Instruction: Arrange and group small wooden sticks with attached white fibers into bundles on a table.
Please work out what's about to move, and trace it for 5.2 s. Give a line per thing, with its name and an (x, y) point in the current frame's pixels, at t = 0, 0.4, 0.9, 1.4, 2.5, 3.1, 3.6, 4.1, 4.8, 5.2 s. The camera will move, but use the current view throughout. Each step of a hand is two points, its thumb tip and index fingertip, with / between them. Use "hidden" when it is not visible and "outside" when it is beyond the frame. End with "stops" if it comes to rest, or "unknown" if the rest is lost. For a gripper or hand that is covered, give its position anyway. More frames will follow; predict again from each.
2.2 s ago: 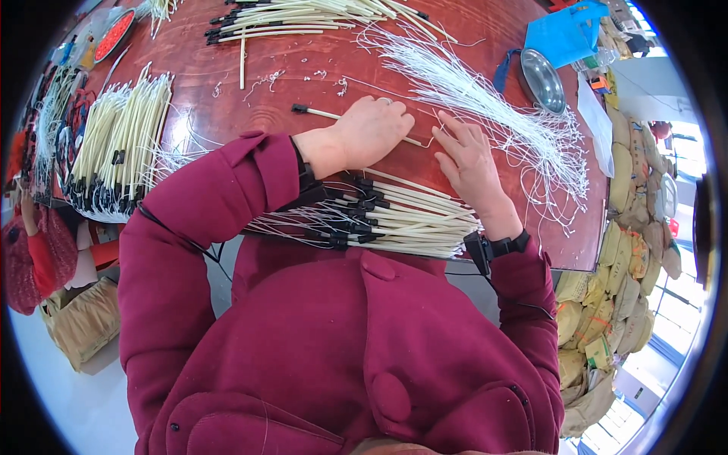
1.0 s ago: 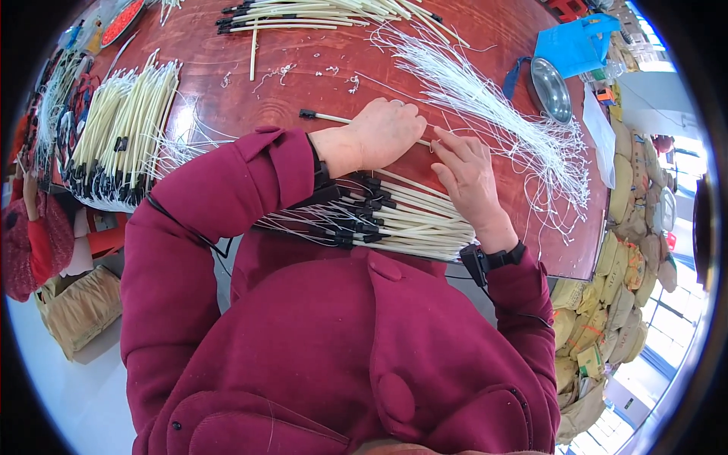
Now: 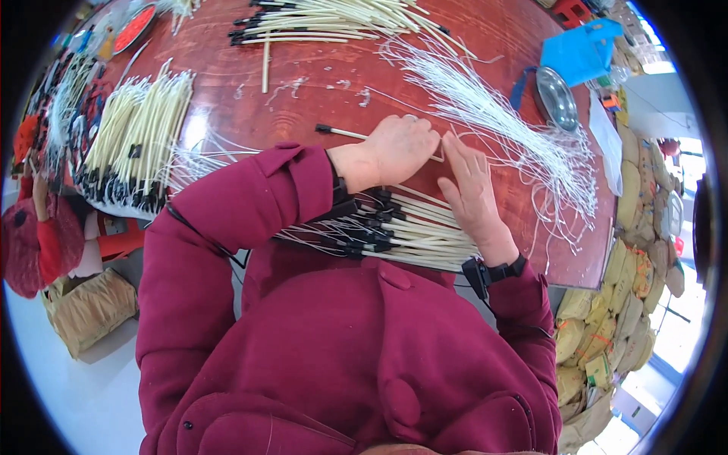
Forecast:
pale stick with black tip: (379, 141) (373, 133) (359, 133) (355, 132) (373, 137) (364, 136) (367, 135) (379, 141) (379, 135) (380, 121)
thin white string: (444, 149) (446, 138) (439, 142) (433, 151) hidden hidden hidden hidden (313, 120) (270, 96)
left hand: (420, 152)/(421, 144) (427, 147)/(427, 142) (427, 148)/(426, 144) (419, 152)/(412, 149) (434, 161)/(454, 132) (426, 149)/(446, 122) (429, 156)/(451, 130) (445, 159)/(470, 122) (317, 134)/(320, 110) (208, 81)/(219, 74)
right hand: (439, 181)/(442, 145) (457, 173)/(465, 140) (440, 161)/(443, 138) (440, 161)/(443, 153) (443, 163)/(443, 156) (443, 166)/(447, 150) (442, 166)/(440, 156) (445, 166)/(443, 154) (445, 157)/(446, 151) (458, 141)/(459, 133)

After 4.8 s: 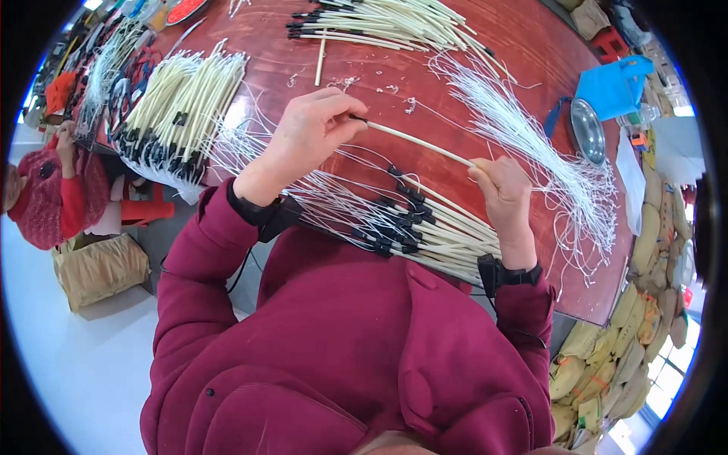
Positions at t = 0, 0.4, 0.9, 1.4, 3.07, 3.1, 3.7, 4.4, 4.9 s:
pale stick with black tip: (415, 140) (417, 127) (439, 214) (450, 211) hidden hidden hidden hidden hidden
pale stick with black tip: hidden hidden hidden hidden hidden hidden hidden (349, 41) (310, 88)
thin white string: (355, 117) (317, 88) (274, 160) (327, 167) hidden hidden hidden hidden hidden
thin white string: hidden hidden (507, 175) (507, 175) (427, 145) stops
left hand: (358, 130)/(363, 108) (260, 65)/(270, 61) (150, 117)/(147, 124) (365, 103)/(362, 83) (363, 125)/(365, 123) (363, 125)/(365, 123) (369, 107)/(369, 99) (371, 33)/(375, 28) (350, 96)/(360, 89)
right hand: (474, 169)/(476, 164) (488, 155)/(490, 147) (502, 237)/(506, 230) (497, 237)/(506, 208) (476, 203)/(490, 165) (476, 203)/(489, 165) (474, 205)/(485, 167) (481, 203)/(484, 167) (474, 201)/(484, 167)

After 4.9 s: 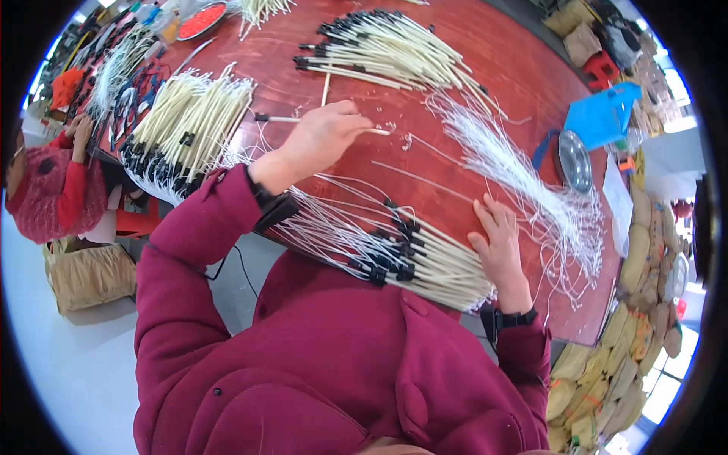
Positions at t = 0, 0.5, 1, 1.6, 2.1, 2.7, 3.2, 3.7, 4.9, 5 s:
pale stick with black tip: (322, 123) (308, 150) (321, 147) (401, 191) (406, 190) (413, 182) (416, 184) (413, 180) (435, 227) (435, 227)
thin white string: (423, 180) (421, 176) (423, 179) (470, 203) (464, 199) (468, 201) (356, 158) (364, 167) hidden hidden
left hand: (359, 133)/(369, 127) (342, 157)/(349, 152) (352, 156)/(360, 152) (411, 161)/(411, 156) (392, 184)/(393, 173) (414, 186)/(420, 182) (363, 134)/(369, 121) (360, 158)/(363, 154) (415, 216)/(419, 203) (450, 200)/(453, 188)
right hand: (468, 237)/(478, 205) (464, 237)/(476, 202) (463, 238)/(476, 203) (468, 228)/(486, 191) (464, 232)/(475, 198) (461, 235)/(475, 201) (468, 224)/(478, 190) (458, 194)/(462, 191) (494, 229)/(499, 207) (496, 223)/(500, 200)

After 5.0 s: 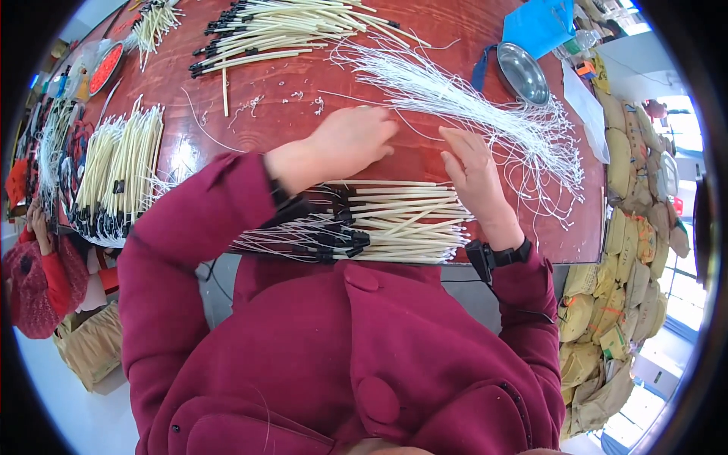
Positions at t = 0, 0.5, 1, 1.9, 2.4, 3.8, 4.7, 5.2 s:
pale stick with black tip: hidden hidden hidden hidden (256, 62) (222, 156) (224, 150) (345, 144)
thin white string: (415, 129) (398, 145) (369, 142) (364, 142) (357, 145) (353, 141) (355, 138) (384, 142)
left hand: (384, 149)/(384, 136) (355, 148)/(360, 142) (305, 147)/(307, 141) (291, 143)/(289, 130) (280, 64)/(282, 55) (252, 149)/(255, 145) (254, 142)/(257, 136) (387, 155)/(387, 152)
right hand: (444, 158)/(441, 132) (446, 157)/(442, 128) (431, 172)/(430, 138) (434, 174)/(433, 145) (438, 172)/(433, 146) (434, 167)/(433, 144) (435, 166)/(433, 142) (412, 175)/(410, 141)

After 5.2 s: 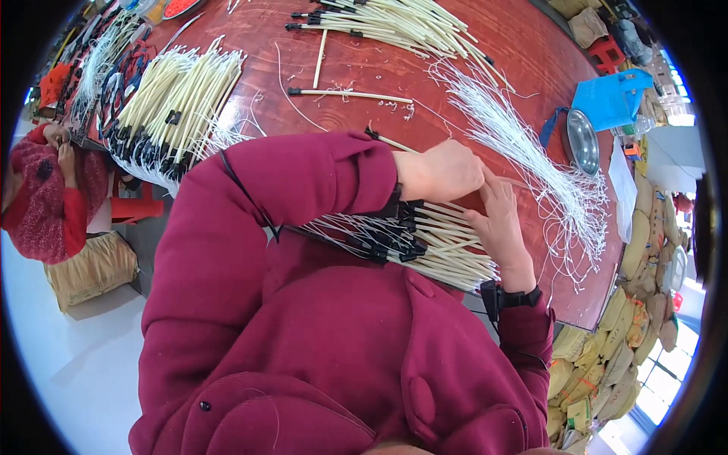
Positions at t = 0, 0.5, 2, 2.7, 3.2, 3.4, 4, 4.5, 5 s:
pale stick with black tip: (421, 156) (423, 157) (447, 200) (436, 198) (436, 198) (436, 198) (436, 198) (436, 198) hidden
thin white string: (453, 166) (480, 180) (406, 179) (367, 155) hidden hidden hidden hidden hidden
thin white string: hidden hidden (455, 128) (455, 128) (455, 128) (455, 128) (460, 124) (467, 173) (447, 161)
left hand: (456, 179)/(456, 177) (371, 122)/(364, 115) (401, 177)/(408, 161) (364, 171)/(347, 163) (440, 146)/(445, 135) (491, 148)/(492, 145) (497, 144)/(497, 141) (446, 162)/(446, 159) (385, 133)/(377, 130)
right hand: (472, 204)/(479, 174) (470, 185)/(480, 158) (488, 230)/(497, 216) (489, 221)/(498, 205) (505, 213)/(518, 192) (508, 215)/(521, 195) (506, 217)/(519, 195) (482, 207)/(494, 178) (491, 217)/(504, 185)

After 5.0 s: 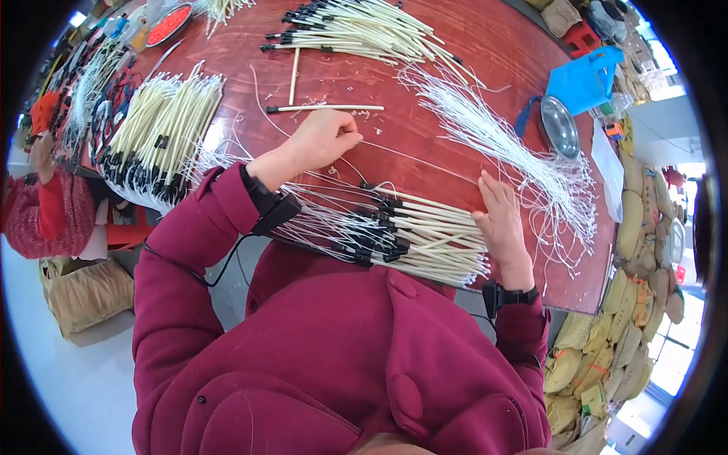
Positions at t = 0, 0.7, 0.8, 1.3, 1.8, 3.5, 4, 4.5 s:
pale stick with black tip: (324, 107) (324, 107) (324, 107) (324, 107) (298, 95) (278, 139) (400, 139) (403, 137)
thin white string: (419, 160) (417, 155) (414, 156) (402, 155) (402, 155) (400, 154) hidden hidden
left hand: (357, 141)/(350, 138) (354, 143)/(344, 142) (354, 143)/(343, 141) (366, 110)/(362, 103) (350, 101)/(353, 95) (323, 135)/(326, 133) (435, 167)/(437, 162) (373, 92)/(369, 86)
right hand: (471, 210)/(480, 178) (475, 195)/(479, 168) (475, 196)/(478, 169) (479, 197)/(477, 173) (477, 195)/(476, 174) (468, 197)/(470, 175) (446, 198)/(460, 158) (439, 171)/(446, 149)

